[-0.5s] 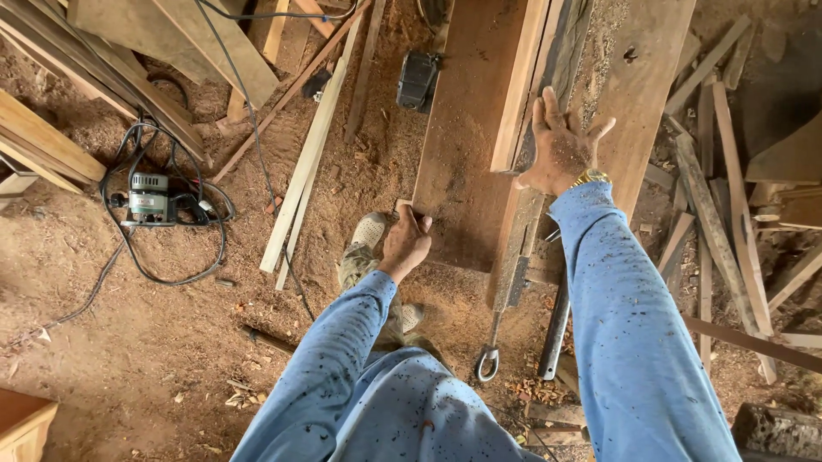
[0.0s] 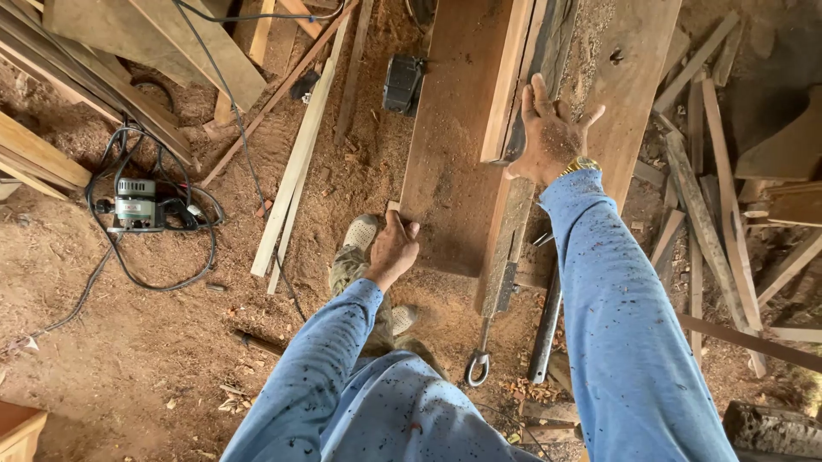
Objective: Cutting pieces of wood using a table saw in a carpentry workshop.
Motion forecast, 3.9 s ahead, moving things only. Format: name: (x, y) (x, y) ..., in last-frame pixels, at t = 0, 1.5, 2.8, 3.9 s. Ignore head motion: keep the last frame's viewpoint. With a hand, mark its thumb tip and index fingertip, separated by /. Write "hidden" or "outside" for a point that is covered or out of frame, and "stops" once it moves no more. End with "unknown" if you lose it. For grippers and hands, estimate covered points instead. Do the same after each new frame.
thick wooden plank with dark edge: (536, 67) (536, 45) outside outside
thin light wooden slat: (507, 74) (509, 52) (520, 25) (457, 67)
left hand: (414, 222)/(399, 221) (414, 230)/(402, 232) (418, 220)/(403, 215) (443, 52)/(444, 52)
right hand: (507, 179)/(530, 86) (513, 152)/(534, 54) (540, 70)/outside (560, 31)/(586, 41)

